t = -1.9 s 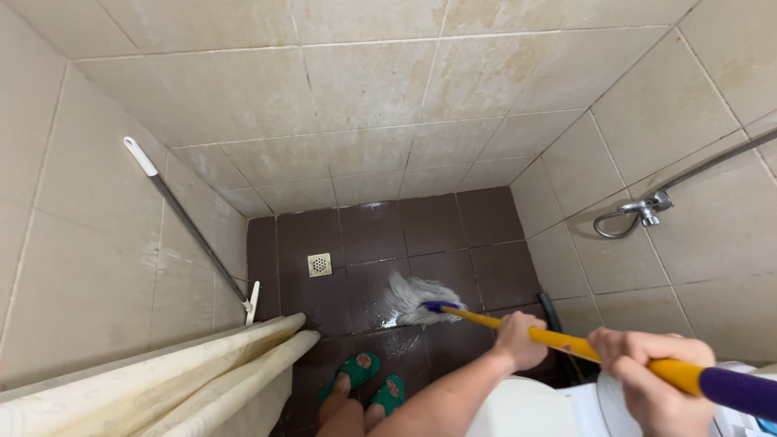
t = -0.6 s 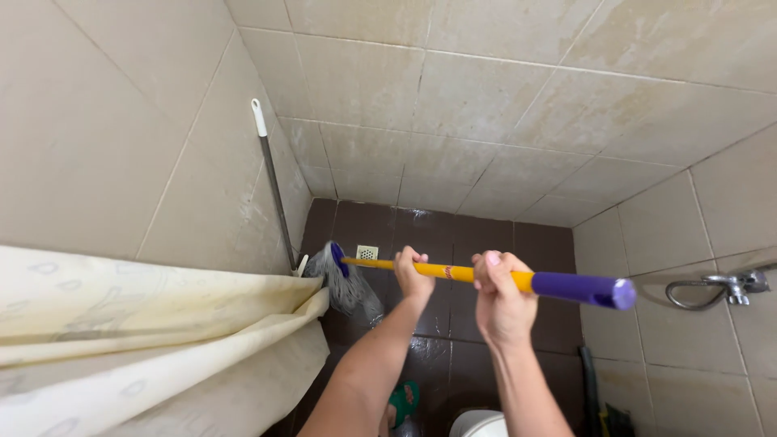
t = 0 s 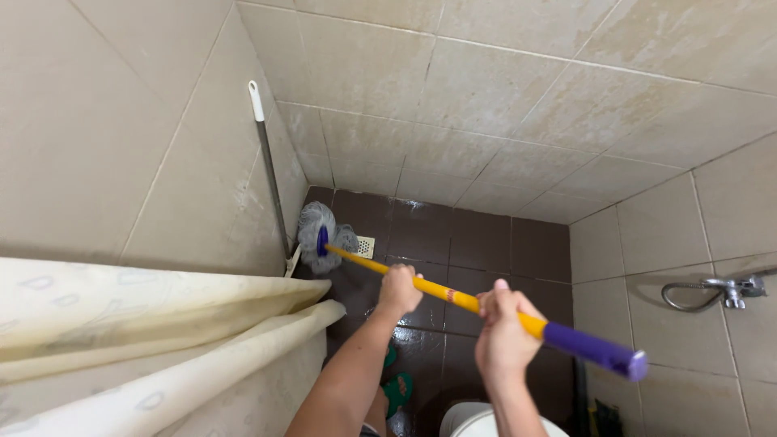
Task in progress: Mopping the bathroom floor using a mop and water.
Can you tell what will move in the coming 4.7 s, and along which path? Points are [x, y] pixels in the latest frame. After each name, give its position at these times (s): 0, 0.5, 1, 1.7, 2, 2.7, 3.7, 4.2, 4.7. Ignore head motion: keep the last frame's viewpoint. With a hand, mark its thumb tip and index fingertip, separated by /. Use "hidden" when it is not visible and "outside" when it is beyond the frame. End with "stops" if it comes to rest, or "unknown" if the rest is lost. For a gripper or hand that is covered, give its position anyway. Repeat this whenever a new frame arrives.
yellow and purple string mop: [431, 289] [486, 340] [647, 392] [592, 378] [618, 370] [468, 255] [655, 361] [523, 331] [643, 379]
left hand: [419, 276]/[413, 277] [466, 327]/[461, 328] [631, 384]/[628, 384] [567, 369]/[557, 370] [593, 357]/[583, 357] [453, 258]/[449, 254] [648, 372]/[632, 363] [503, 333]/[504, 324] [608, 380]/[613, 376]
right hand: [499, 286]/[497, 318] [601, 339]/[603, 383] outside [733, 405]/outside outside [528, 268]/[536, 294] [731, 414]/outside [614, 379]/[616, 407] outside

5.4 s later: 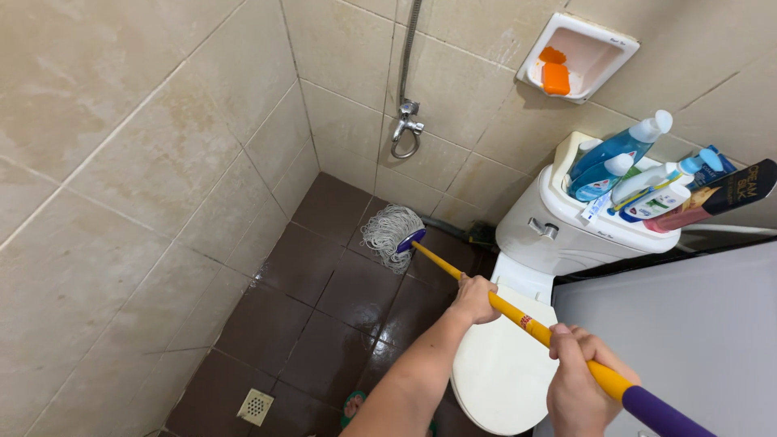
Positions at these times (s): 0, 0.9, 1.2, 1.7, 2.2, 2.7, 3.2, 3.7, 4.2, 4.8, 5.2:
yellow and purple string mop: [500, 305] [475, 349] [477, 320] [359, 407] [468, 396] [472, 426] outside outside outside outside outside
left hand: [500, 308]/[496, 303] [461, 343]/[467, 342] [477, 306]/[470, 307] [364, 381]/[357, 376] [465, 364]/[451, 362] [469, 399]/[460, 386] outside outside [450, 413]/[443, 417] [433, 409]/[412, 399] [520, 416]/[500, 404]
right hand: [563, 326]/[571, 368] [558, 326]/[590, 359] [529, 361]/[558, 402] outside outside outside outside outside outside outside outside

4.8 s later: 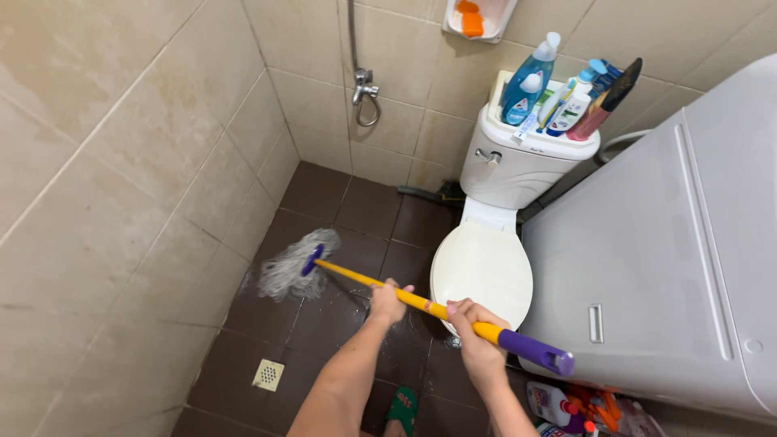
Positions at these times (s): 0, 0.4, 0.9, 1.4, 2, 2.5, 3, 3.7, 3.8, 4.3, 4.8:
yellow and purple string mop: [409, 299] [463, 270] [457, 316] [485, 374] [410, 286] [444, 348] [461, 337] [467, 355] [471, 379] [496, 391] [440, 316]
left hand: [412, 287]/[396, 287] [467, 261]/[455, 261] [466, 308]/[459, 307] [471, 375]/[474, 372] [412, 286]/[411, 275] [450, 340]/[432, 339] [471, 335]/[459, 336] [467, 344]/[456, 342] [468, 370]/[456, 371] [495, 371]/[490, 361] [447, 294]/[444, 284]
right hand: [449, 310]/[464, 335] [530, 290]/[511, 313] [473, 339]/[463, 367] [571, 378]/[576, 428] [413, 320]/[419, 344] [494, 372]/[505, 411] [519, 421]/outside [542, 409]/[546, 436] [568, 423]/outside outside [472, 383]/[472, 405]

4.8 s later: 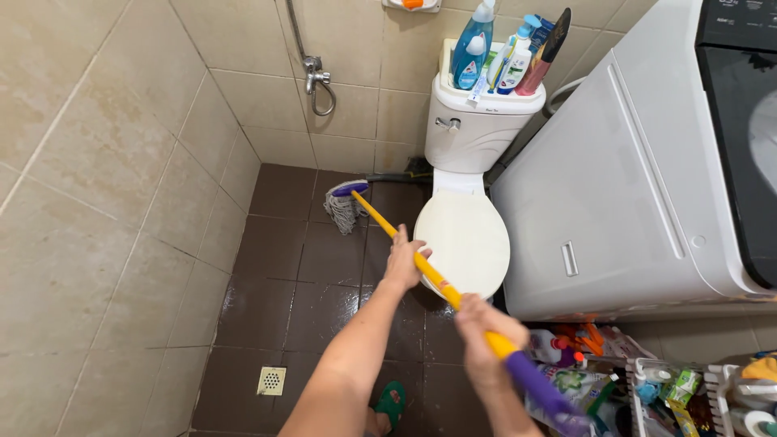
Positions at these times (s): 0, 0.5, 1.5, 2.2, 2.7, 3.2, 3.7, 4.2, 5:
yellow and purple string mop: [425, 267] [425, 310] [489, 311] [402, 225] [264, 276] [57, 353] outside outside outside
left hand: [428, 252]/[424, 244] [420, 315]/[413, 312] [484, 292]/[480, 295] [220, 414]/[207, 400] outside outside outside outside outside
right hand: [462, 311]/[465, 330] [462, 274]/[490, 295] [686, 402]/outside [470, 221]/[478, 245] unknown

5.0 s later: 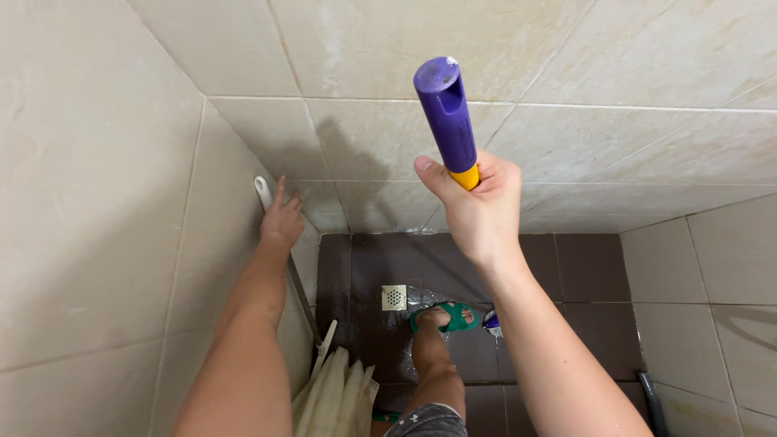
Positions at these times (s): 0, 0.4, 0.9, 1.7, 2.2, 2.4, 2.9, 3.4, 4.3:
yellow and purple string mop: [469, 185] [468, 192] [707, 251] outside outside outside outside outside outside
gray and white floor squeegee: [293, 273] outside stops
left hand: [290, 227]/[288, 219] [336, 236]/[336, 230] [601, 320]/[621, 282] outside outside outside outside outside outside
right hand: [421, 161]/[441, 188] [427, 170]/[438, 192] [669, 203]/[666, 225] outside outside outside outside outside/[356, 432] outside

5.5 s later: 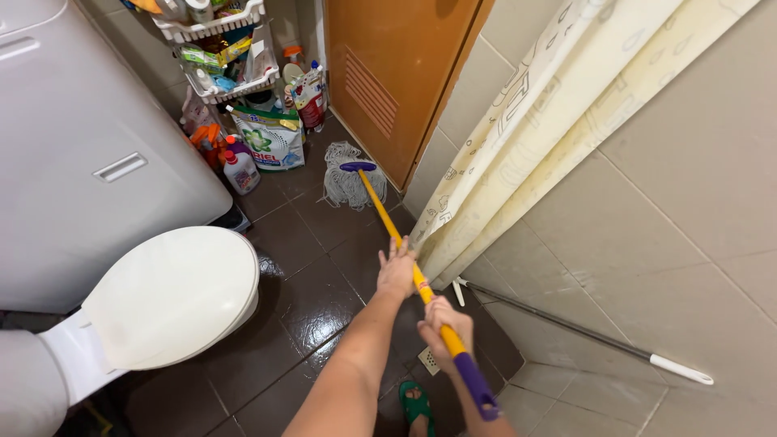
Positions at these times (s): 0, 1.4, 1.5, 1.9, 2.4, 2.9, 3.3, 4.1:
yellow and purple string mop: [415, 274] [390, 230] [394, 228] [394, 259] [456, 262] [458, 279] [363, 329] [409, 334]
left hand: [429, 281]/[416, 255] [397, 226]/[391, 220] [399, 224]/[392, 221] [389, 263]/[382, 263] [463, 270]/[454, 268] [460, 284]/[459, 280] [355, 342]/[361, 332] [408, 348]/[410, 340]
right hand: [423, 325]/[443, 336] [410, 249]/[420, 258] [424, 244]/[436, 255] [451, 245]/[474, 260] [498, 271]/[512, 296] [512, 254]/[535, 295] [409, 288]/[430, 314] [524, 313]/[547, 334]

